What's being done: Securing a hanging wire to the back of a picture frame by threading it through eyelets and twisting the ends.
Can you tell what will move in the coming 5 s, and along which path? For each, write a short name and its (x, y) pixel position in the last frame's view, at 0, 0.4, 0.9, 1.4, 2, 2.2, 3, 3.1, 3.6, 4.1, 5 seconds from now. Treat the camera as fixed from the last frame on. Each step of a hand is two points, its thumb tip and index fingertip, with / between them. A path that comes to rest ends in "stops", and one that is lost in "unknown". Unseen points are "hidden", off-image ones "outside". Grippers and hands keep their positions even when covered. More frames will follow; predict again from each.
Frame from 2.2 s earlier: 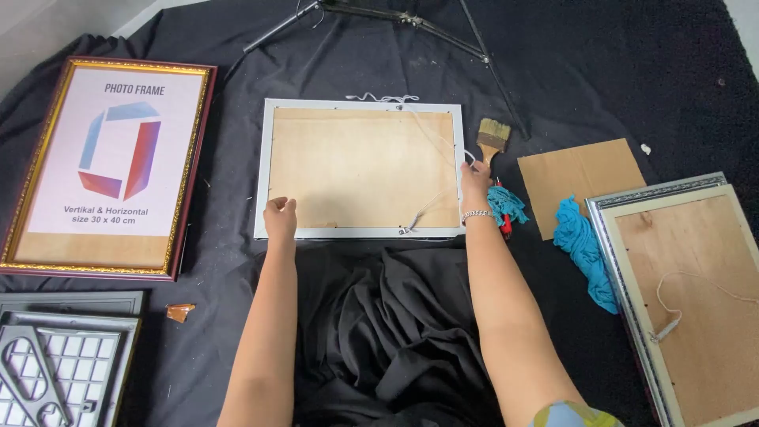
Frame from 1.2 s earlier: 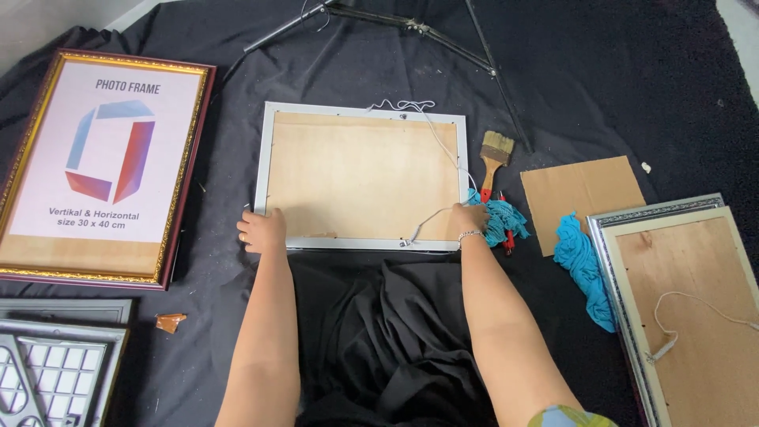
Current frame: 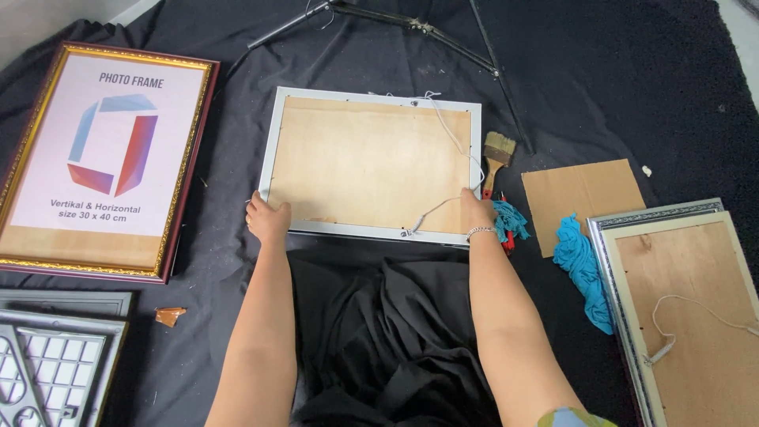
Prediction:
white picture frame with wooden backing: (371, 164) (370, 160) (349, 188) (335, 197) (347, 201) (357, 208) (430, 205) (429, 203) (432, 200) (443, 193) (397, 164)
white hanging wire: (466, 154) (474, 148) (437, 167) (397, 165) (397, 179) (416, 190) (455, 216) (447, 210) (437, 215) (434, 207) (387, 186)
left hand: (284, 206)/(256, 192) (289, 212)/(259, 214) (309, 228)/(297, 247) (287, 226)/(278, 241) (286, 229)/(282, 240) (288, 221)/(282, 230) (364, 164)/(344, 166) (359, 156)/(342, 158) (373, 155)/(362, 148) (336, 200)/(327, 202) (311, 209)/(294, 218)
right hand: (461, 189)/(479, 205) (455, 189)/(488, 190) (431, 224)/(443, 235) (434, 139)/(453, 130) (377, 141)/(407, 134) (400, 157)/(435, 146) (500, 204)/(511, 199) (488, 201)/(502, 199) (480, 209)/(496, 214) (477, 202)/(504, 207) (410, 203)/(427, 211)

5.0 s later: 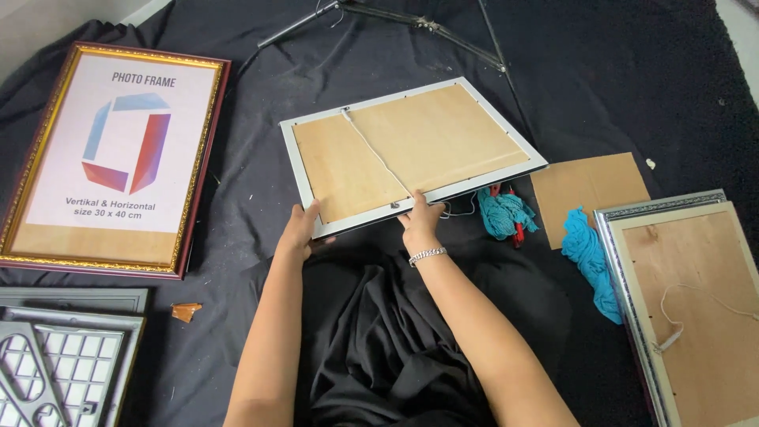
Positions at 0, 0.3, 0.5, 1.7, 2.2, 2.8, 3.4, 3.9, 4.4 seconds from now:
white picture frame with wooden backing: (406, 152) (399, 149) (393, 147) (386, 146) (368, 151) (386, 151) stops
white hanging wire: (395, 176) (412, 159) (412, 162) (362, 171) (352, 185) (357, 179) (348, 185) (343, 176) (334, 148)
left hand: (324, 196)/(306, 206) (297, 188)/(294, 195) (292, 184)/(289, 189) (284, 198)/(276, 201) (263, 203)/(256, 200) (336, 174)/(368, 183) (336, 185)/(342, 182) (320, 171)/(321, 163) (345, 191)/(342, 184)
right hand: (419, 191)/(435, 199) (472, 181)/(473, 188) (492, 177)/(500, 185) (413, 169)/(402, 163) (384, 187)/(380, 178) (366, 185)/(370, 193) (400, 234)/(411, 225) (410, 186)/(410, 192) (384, 176)/(381, 176)

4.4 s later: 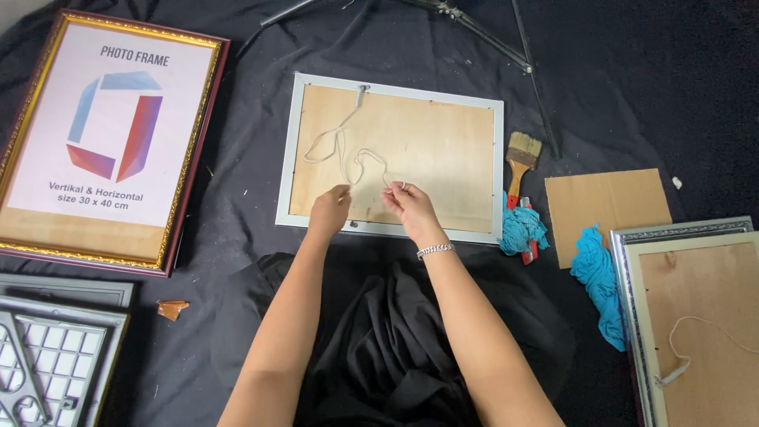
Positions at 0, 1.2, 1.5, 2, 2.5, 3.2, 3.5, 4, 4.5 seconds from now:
white hanging wire: (342, 152) (344, 162) (345, 161) (349, 160) (352, 157) (352, 161) (349, 163) (361, 177) (372, 188)
left hand: (350, 198)/(348, 188) (354, 219)/(353, 209) (354, 233)/(353, 221) (354, 222)/(358, 220) (349, 224)/(353, 217) (353, 218)/(349, 216) (335, 195)/(337, 197) (355, 174)/(362, 169) (366, 192)/(367, 194)
right hand: (394, 185)/(391, 184) (376, 206)/(373, 203) (387, 201)/(384, 199) (375, 219)/(373, 216) (368, 219)/(369, 217) (371, 224)/(374, 212) (398, 200)/(399, 196) (380, 178)/(373, 178) (481, 165)/(516, 143)

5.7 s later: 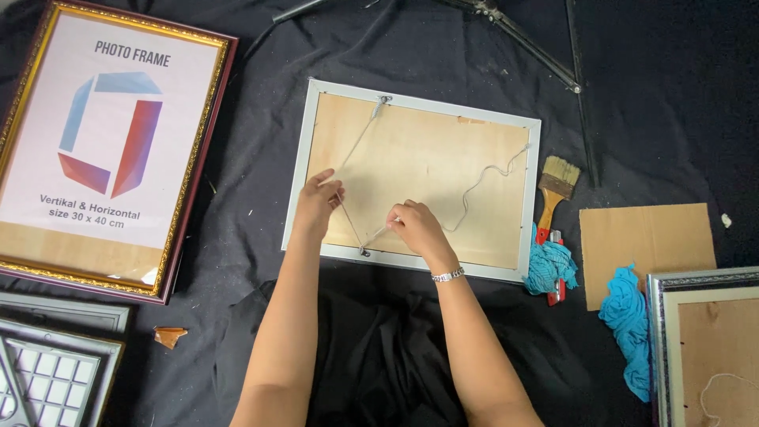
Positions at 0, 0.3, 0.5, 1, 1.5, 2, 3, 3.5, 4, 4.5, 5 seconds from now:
white hanging wire: (374, 235) (369, 237) (372, 236) (368, 235) (367, 212) (376, 211) (367, 217) (363, 221) stops
left hand: (338, 184)/(333, 174) (324, 189)/(321, 184) (317, 186)/(312, 178) (310, 161)/(302, 159) (361, 151)/(358, 150) (355, 220)/(344, 205) (365, 234)/(362, 227) (358, 230)/(359, 224) (355, 230)/(359, 224) (350, 224)/(353, 221) (354, 223)/(357, 222)
right hand: (392, 225)/(390, 222) (384, 230)/(384, 227) (381, 232)/(381, 229) (377, 235)/(379, 233) (358, 232)/(361, 229) (366, 226)/(365, 225) (373, 216)/(369, 217) (366, 224)/(367, 222) (373, 234)/(371, 233) (363, 233)/(357, 229) (358, 229)/(362, 223)

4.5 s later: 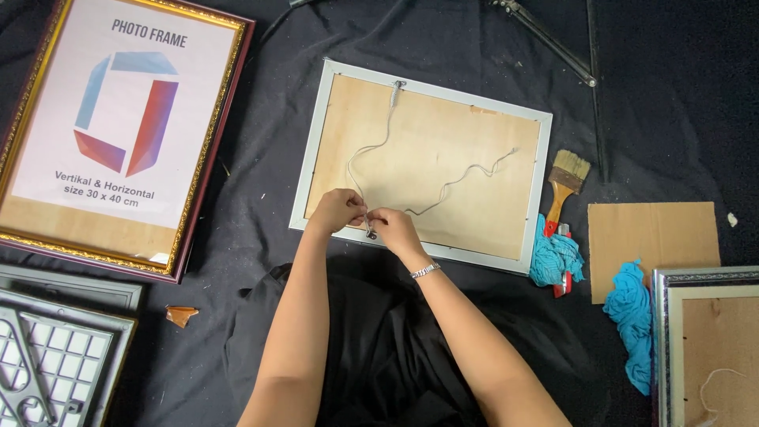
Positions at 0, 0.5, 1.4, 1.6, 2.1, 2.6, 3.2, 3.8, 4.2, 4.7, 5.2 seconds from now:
left hand: (361, 211)/(364, 209) (365, 210)/(368, 209) (365, 212)/(371, 211) (364, 213)/(370, 210) (364, 211)/(367, 209) (363, 206)/(364, 205) (362, 207)/(364, 205) (377, 213)/(378, 211) (381, 218)/(383, 218) (369, 209)/(370, 209) (366, 210)/(367, 209)
right hand: (373, 220)/(367, 216) (369, 216)/(373, 210) (374, 218)/(375, 215) (372, 217)/(369, 214) (371, 225)/(375, 221) (380, 199)/(379, 215) (424, 220)/(431, 224) (423, 196)/(429, 169) (389, 221)/(387, 218) (376, 208)/(376, 209) (375, 209)/(376, 208)

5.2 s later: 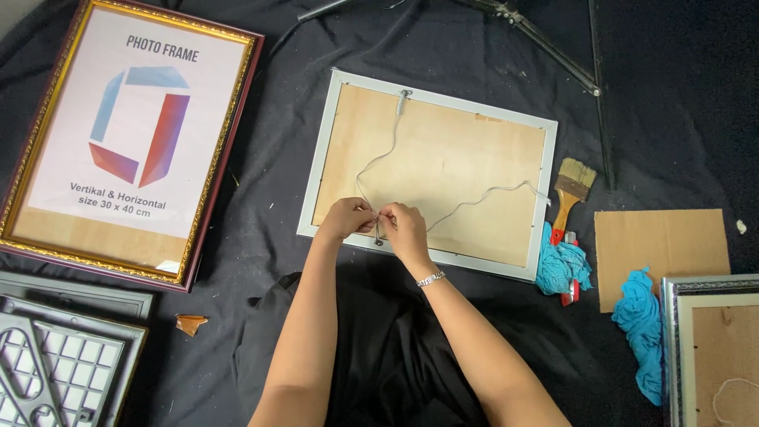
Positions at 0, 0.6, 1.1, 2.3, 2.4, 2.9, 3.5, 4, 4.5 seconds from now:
right hand: (380, 217)/(381, 216) (382, 219)/(385, 219) (376, 218)/(376, 219) (394, 198)/(399, 213) (402, 191)/(403, 205) (445, 204)/(445, 206) (380, 221)/(380, 219) stops

